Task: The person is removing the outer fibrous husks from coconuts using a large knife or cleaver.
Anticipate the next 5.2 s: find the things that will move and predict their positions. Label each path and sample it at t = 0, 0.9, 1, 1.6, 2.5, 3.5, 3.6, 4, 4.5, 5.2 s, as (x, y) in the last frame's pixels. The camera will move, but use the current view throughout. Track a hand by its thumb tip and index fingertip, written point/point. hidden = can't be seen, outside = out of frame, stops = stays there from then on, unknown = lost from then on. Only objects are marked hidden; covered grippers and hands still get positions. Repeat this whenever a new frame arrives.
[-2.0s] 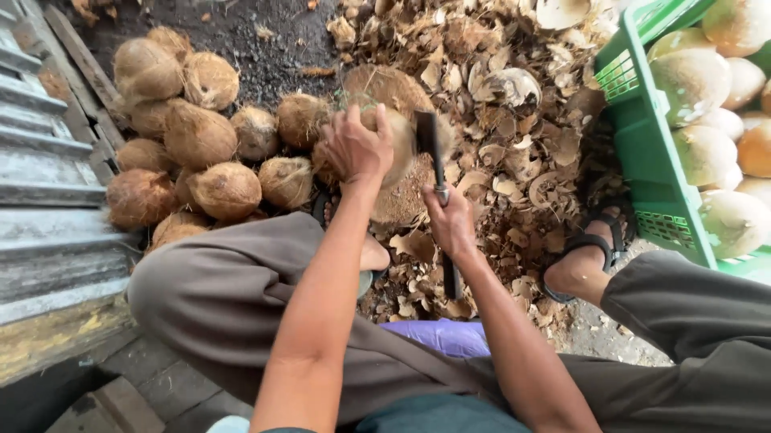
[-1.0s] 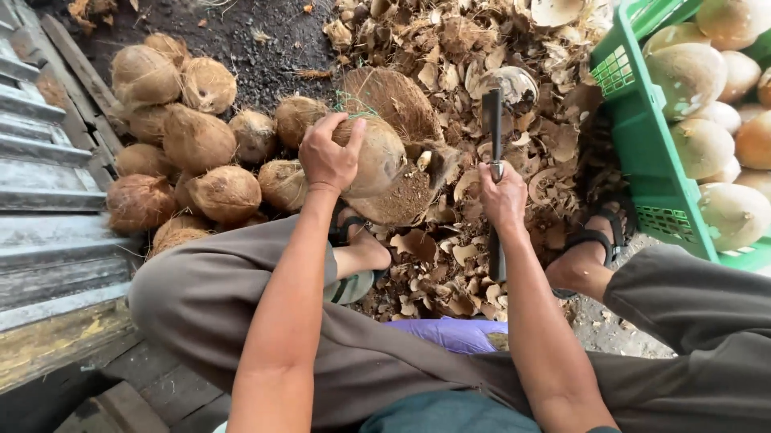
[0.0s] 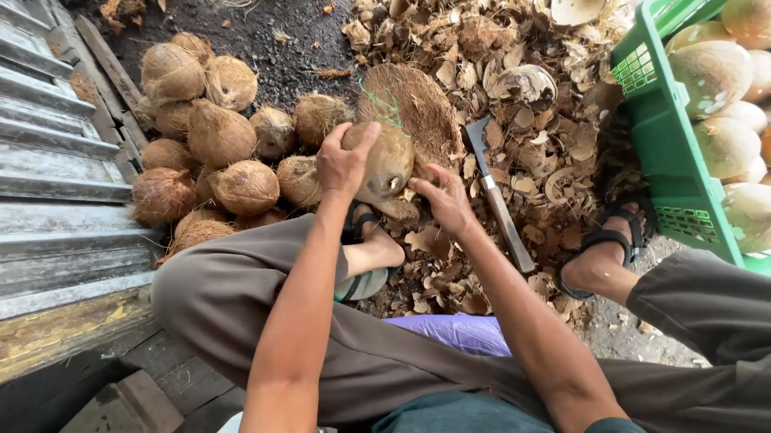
brown fibrous coconut: (379, 159) (354, 162) (351, 159) (407, 147) (407, 142) (396, 143) (398, 142) (396, 149) stops
tangled green string: (383, 107) (367, 120) (361, 116) (432, 124) (418, 121) (418, 121) (418, 121) (441, 148) (422, 137) (452, 128)
tuft of brown coconut husk: (420, 172) (389, 186) (388, 183) (414, 202) (564, 173) hidden hidden hidden hidden hidden
left hand: (383, 126)/(357, 125) (389, 151)/(344, 104) (389, 149)/(342, 101) (420, 106)/(388, 105) (423, 114)/(401, 107) (408, 105)/(398, 108) (409, 106)/(403, 110) (391, 101)/(397, 110) (379, 103)/(391, 127) (379, 103)/(395, 115)
right hand: (400, 184)/(403, 182) (372, 196)/(379, 194) (374, 196)/(382, 194) (403, 207)/(404, 204) (557, 199)/(552, 183) (403, 141)/(425, 121) (419, 161)/(445, 148) (495, 100)/(488, 123) unknown

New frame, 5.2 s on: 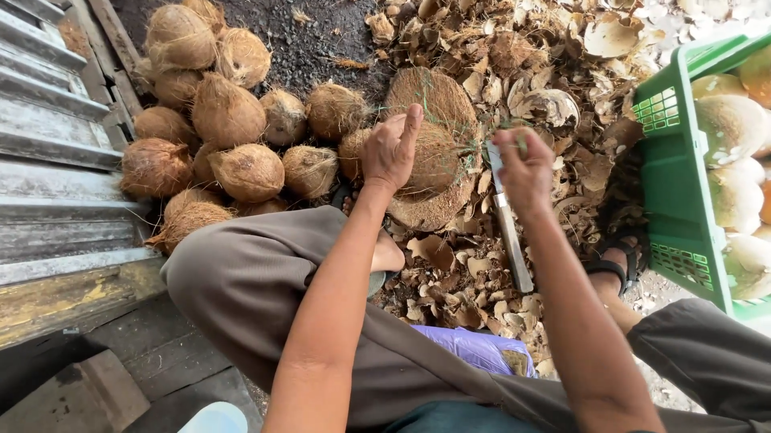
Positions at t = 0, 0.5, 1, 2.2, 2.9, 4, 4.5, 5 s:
brown fibrous coconut: (422, 156) (425, 157) (424, 161) (429, 157) (426, 161) (402, 156) (405, 158) (412, 162)
tangled green string: (479, 142) (491, 131) (582, 198) hidden hidden hidden hidden hidden
left hand: (417, 108)/(422, 120) (435, 120)/(435, 121) (442, 124)/(434, 118) (459, 135)/(444, 126) (448, 144)/(414, 123) (403, 128)/(380, 121) (410, 128)/(382, 121) (418, 135)/(387, 123)
right hand: (498, 135)/(491, 143) (511, 123)/(494, 135) (596, 179)/(589, 179) unknown

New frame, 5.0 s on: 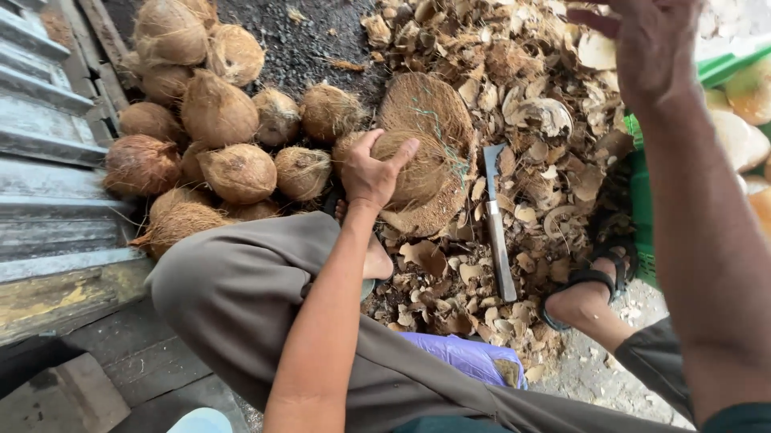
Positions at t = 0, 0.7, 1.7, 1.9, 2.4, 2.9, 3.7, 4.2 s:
brown fibrous coconut: (407, 168) (405, 170) (416, 167) (416, 166) (420, 170) (428, 158) (432, 173) (450, 167)
long-handled cleaver: (494, 214) (497, 218) (524, 198) (481, 221) (485, 221) (512, 201) (480, 221) (588, 193)
left hand: (414, 142)/(383, 128) (411, 137)/(382, 129) (417, 133)/(395, 132) (422, 134)/(399, 132) (430, 132)/(401, 128) (436, 138)/(405, 130) (442, 161)/(413, 126) (472, 143)/(444, 130)
right hand: outside/(591, 12) (478, 223)/(498, 210) (497, 197)/(496, 221) (471, 207)/(469, 226) (475, 207)/(473, 226) (488, 199)/(485, 214) (466, 214)/(463, 225) (550, 190)/(544, 220)

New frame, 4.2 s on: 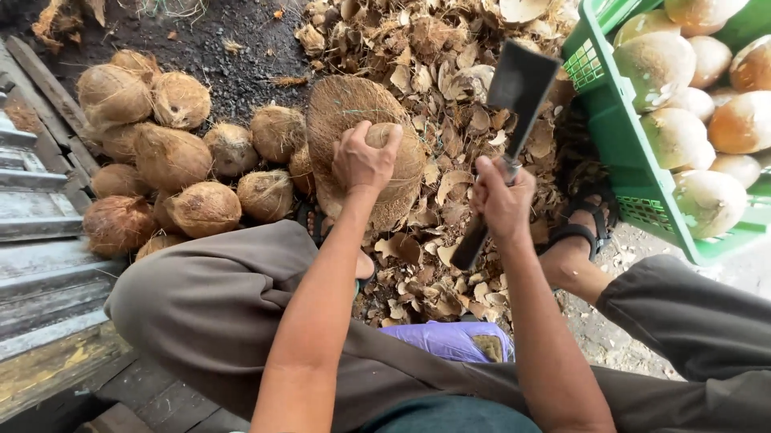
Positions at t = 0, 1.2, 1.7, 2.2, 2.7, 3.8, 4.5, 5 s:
brown fibrous coconut: (388, 161) (388, 160) (387, 183) (364, 170) (379, 171) (379, 166) (339, 175) (339, 174)
long-handled cleaver: (508, 159) (480, 163) (441, 201) (420, 187) (452, 198) (449, 205) (503, 170) (516, 175)
left hand: (400, 132)/(375, 126) (394, 143)/(369, 130) (393, 180)/(355, 146) (362, 133)/(340, 133) (392, 136)/(360, 131) (385, 135)/(359, 134) (342, 147)/(320, 134) (340, 145)/(322, 132)
right hand: (475, 164)/(475, 195) (457, 173)/(462, 195) (424, 186)/(423, 210) (405, 179)/(411, 202) (430, 188)/(437, 219) (431, 199)/(432, 226) (489, 159)/(489, 177) (427, 173)/(438, 139)

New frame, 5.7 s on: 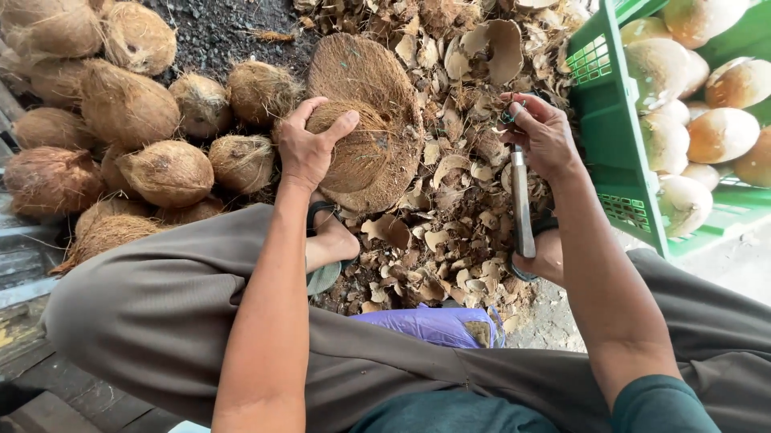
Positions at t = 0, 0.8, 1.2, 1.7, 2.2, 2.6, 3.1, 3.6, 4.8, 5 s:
brown fibrous coconut: (347, 146) (348, 145) (348, 150) (370, 151) (400, 164) (394, 155) (394, 136) (390, 144) stops
long-handled cleaver: (518, 162) (518, 162) (518, 162) (518, 168) (522, 164) (521, 151) (512, 164) (496, 168) (479, 177) (478, 170)
left hand: (359, 114)/(331, 101) (364, 121)/(333, 104) (362, 119)/(333, 106) (387, 119)/(351, 108) (436, 155)/(384, 121) (427, 145)/(373, 113) (421, 136)/(374, 96) (397, 103)/(363, 101) (401, 108)/(368, 101) (399, 114)/(367, 104)
right hand: (513, 107)/(508, 98) (502, 239)/(495, 243) outside (496, 178)/(519, 159) (512, 174)/(526, 159) (509, 143)/(510, 136) (492, 159)/(488, 166) (472, 163)/(470, 185) (459, 167)/(457, 196) (453, 163)/(458, 193)

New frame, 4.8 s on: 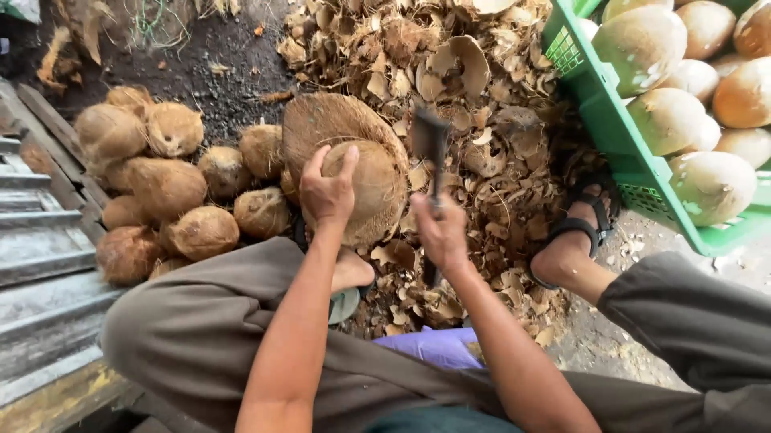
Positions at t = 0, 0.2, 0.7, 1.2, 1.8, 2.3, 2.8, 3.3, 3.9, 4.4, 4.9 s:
long-handled cleaver: (435, 202) (432, 196) (444, 192) (430, 194) (439, 198) (460, 183) (455, 178) (460, 185) (429, 224) (454, 191) (458, 185)
left hand: (359, 148)/(334, 145) (359, 153)/(333, 148) (367, 154)/(337, 147) (371, 158)/(341, 148) (371, 160)/(342, 148) (368, 158)/(342, 145) (366, 157)/(340, 143) (369, 160)/(342, 145) (370, 162)/(342, 145) (365, 158)/(341, 144) (351, 150)/(333, 147)
right hand: (415, 195)/(420, 222) (409, 192)/(420, 219) (411, 185)/(422, 215) (409, 194)/(416, 215) (410, 198)/(419, 220) (427, 182)/(430, 208) (424, 182)/(427, 209) (426, 191)/(428, 209) (406, 224)/(406, 232) (424, 194)/(420, 208) (424, 183)/(430, 207)

